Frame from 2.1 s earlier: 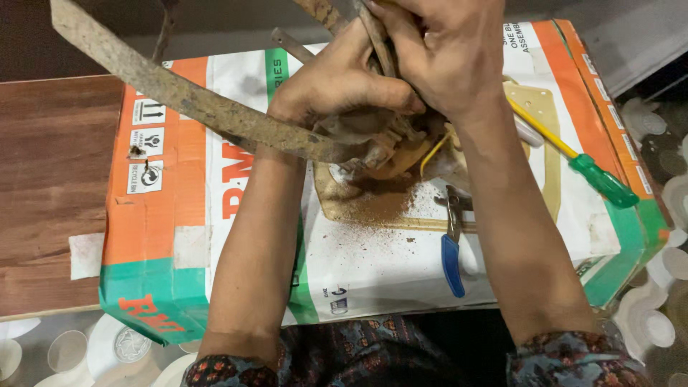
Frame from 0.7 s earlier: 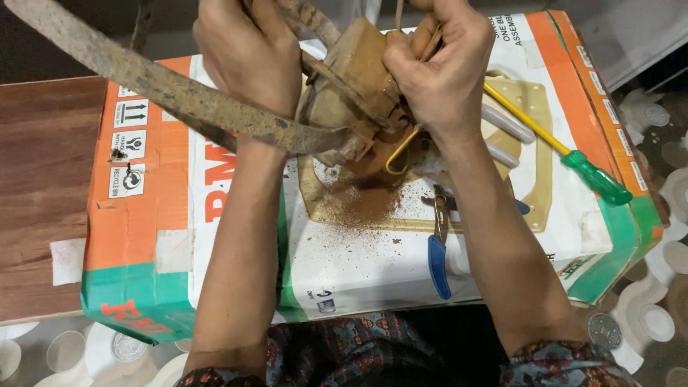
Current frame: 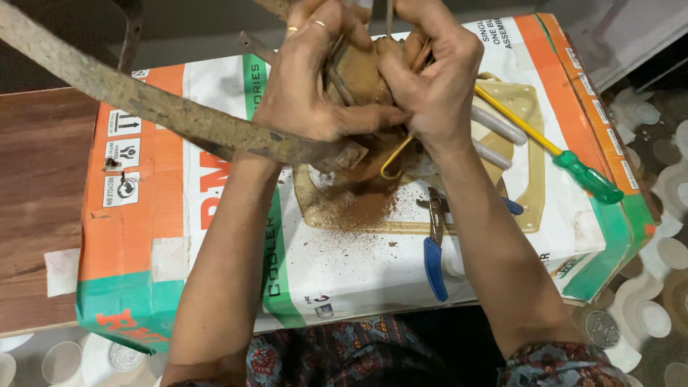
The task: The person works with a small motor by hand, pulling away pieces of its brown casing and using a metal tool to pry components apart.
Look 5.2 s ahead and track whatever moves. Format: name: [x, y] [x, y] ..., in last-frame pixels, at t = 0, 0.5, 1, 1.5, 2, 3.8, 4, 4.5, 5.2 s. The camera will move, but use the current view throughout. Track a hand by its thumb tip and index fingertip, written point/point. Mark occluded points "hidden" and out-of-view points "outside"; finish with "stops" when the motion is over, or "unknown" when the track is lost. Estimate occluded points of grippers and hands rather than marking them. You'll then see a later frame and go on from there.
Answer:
rusty motor with metal brackets and cable: [360, 86] [363, 84] [368, 87] [368, 96] [374, 93] [373, 91] [368, 88] [357, 86] [373, 96]
small brown papery piece: [417, 51] [426, 66] [430, 74] [457, 13] hidden hidden hidden [412, 62] [428, 47]
left hand: [392, 117]/[360, 41] [384, 108]/[366, 45] [358, 54]/[361, 50] [363, 63]/[368, 47] [361, 64]/[359, 32] [369, 28]/outside [358, 33]/[378, 14] [290, 65]/[279, 12] [366, 60]/[358, 44]
right hand: [385, 39]/[389, 11] [419, 77]/[418, 55] [415, 72]/[423, 70] [453, 18]/[465, 29] outside/[424, 7] [410, 49]/[363, 32] [408, 67]/[369, 32] [356, 80]/outside [401, 59]/[392, 2]

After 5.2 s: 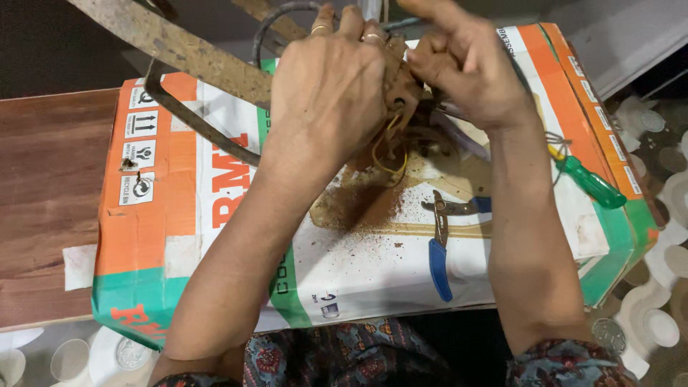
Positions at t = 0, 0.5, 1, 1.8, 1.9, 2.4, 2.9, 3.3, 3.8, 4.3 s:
small brown papery piece: [430, 46] [422, 51] [431, 87] [417, 105] [419, 85] [416, 94] [416, 87] [415, 85] [411, 93] [415, 87]
left hand: [370, 60]/[362, 45] [349, 67]/[357, 1] [358, 94]/[360, 45] [396, 106]/[344, 37] [402, 107]/[349, 32] [376, 82]/[338, 10] [387, 89]/[353, 17] [386, 90]/[357, 18] [373, 88]/[356, 22] [379, 90]/[356, 12]
right hand: [404, 58]/[394, 4] [422, 50]/[401, 24] [442, 78]/[431, 61] [433, 119]/[413, 98] [430, 93]/[415, 78] [442, 105]/[420, 89] [433, 98]/[419, 88] [421, 85]/[419, 80] [432, 108]/[419, 96] [426, 102]/[419, 97]

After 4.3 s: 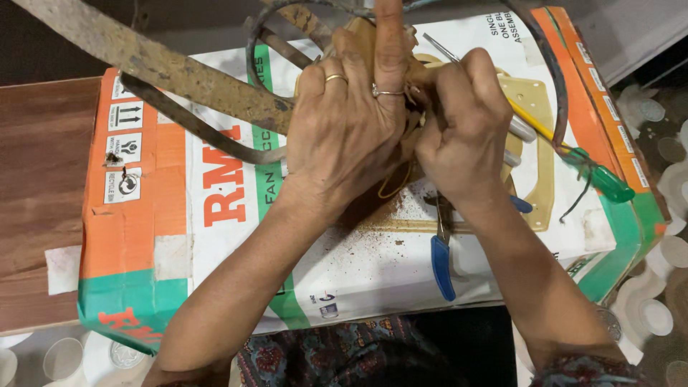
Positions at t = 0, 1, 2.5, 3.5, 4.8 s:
small brown papery piece: [424, 82] [419, 71] [418, 69] [435, 74] [436, 69]
left hand: [386, 85]/outside [398, 95]/outside [394, 90]/outside [395, 66]/outside [393, 86]/[392, 38]
right hand: [435, 97]/[428, 92] [426, 62]/[432, 65] [432, 67]/[431, 69] [446, 71]/[441, 64] [436, 75]/[434, 48]

